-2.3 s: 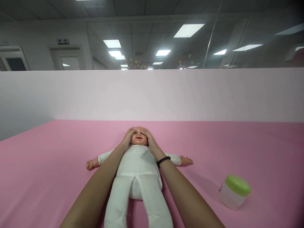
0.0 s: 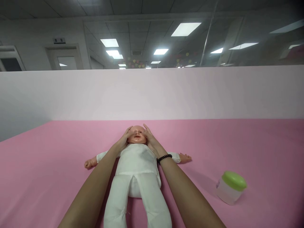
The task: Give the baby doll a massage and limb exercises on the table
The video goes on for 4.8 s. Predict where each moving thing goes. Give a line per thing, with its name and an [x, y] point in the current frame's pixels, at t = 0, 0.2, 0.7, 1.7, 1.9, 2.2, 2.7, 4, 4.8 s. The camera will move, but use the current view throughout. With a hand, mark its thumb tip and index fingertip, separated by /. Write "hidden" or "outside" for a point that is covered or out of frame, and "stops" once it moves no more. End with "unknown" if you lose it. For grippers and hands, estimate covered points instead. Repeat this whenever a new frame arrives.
left hand: [136, 133]/[133, 126] [138, 140]/[133, 126] [136, 140]/[133, 126] [137, 141]/[133, 126] [136, 141]/[133, 126] [137, 141]/[133, 126] [137, 141]/[133, 126] [130, 129]/[133, 125] [121, 143]/[123, 139]
right hand: [140, 131]/[143, 125] [138, 141]/[143, 125] stops

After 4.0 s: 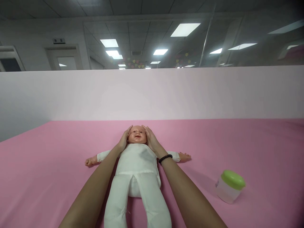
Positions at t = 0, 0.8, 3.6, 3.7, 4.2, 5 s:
left hand: [130, 129]/[132, 125] [121, 143]/[122, 139] unknown

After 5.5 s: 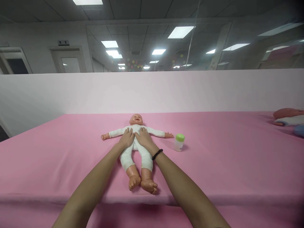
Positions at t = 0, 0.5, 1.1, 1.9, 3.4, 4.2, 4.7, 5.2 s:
left hand: [134, 135]/[135, 133] [134, 134]/[137, 130] [134, 133]/[137, 132] [135, 133]/[136, 129] [114, 126]/[106, 122] [114, 128]/[111, 128] [130, 135]/[132, 129] [115, 127]/[112, 126]
right hand: [136, 132]/[138, 130] [136, 132]/[136, 128] [136, 132]/[133, 130] [136, 132]/[136, 128] [160, 125]/[173, 122] [163, 125]/[164, 125] [145, 137]/[141, 130] [161, 124]/[162, 124]

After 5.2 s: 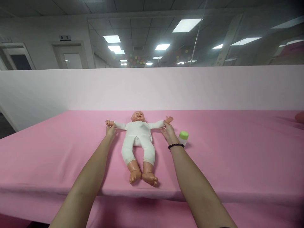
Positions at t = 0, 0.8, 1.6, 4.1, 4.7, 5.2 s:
left hand: [116, 123]/[114, 122] [116, 123]/[113, 123] [115, 121]/[113, 122] [111, 122]/[108, 126] [111, 123]/[111, 125] [111, 122]/[110, 125]
right hand: [163, 121]/[164, 121] [163, 122]/[164, 123] [163, 122]/[164, 123] [167, 123]/[171, 124] [170, 123]/[172, 124] [170, 122]/[172, 125]

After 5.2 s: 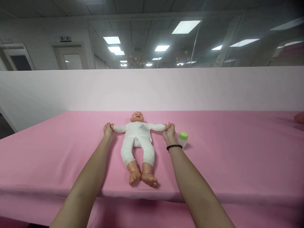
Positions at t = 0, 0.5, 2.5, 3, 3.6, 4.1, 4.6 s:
right hand: [170, 123]/[171, 125] [170, 124]/[171, 126] [169, 125]/[171, 128] [169, 124]/[171, 127] [168, 124]/[171, 127] [154, 121]/[155, 122] [152, 117]/[153, 117]

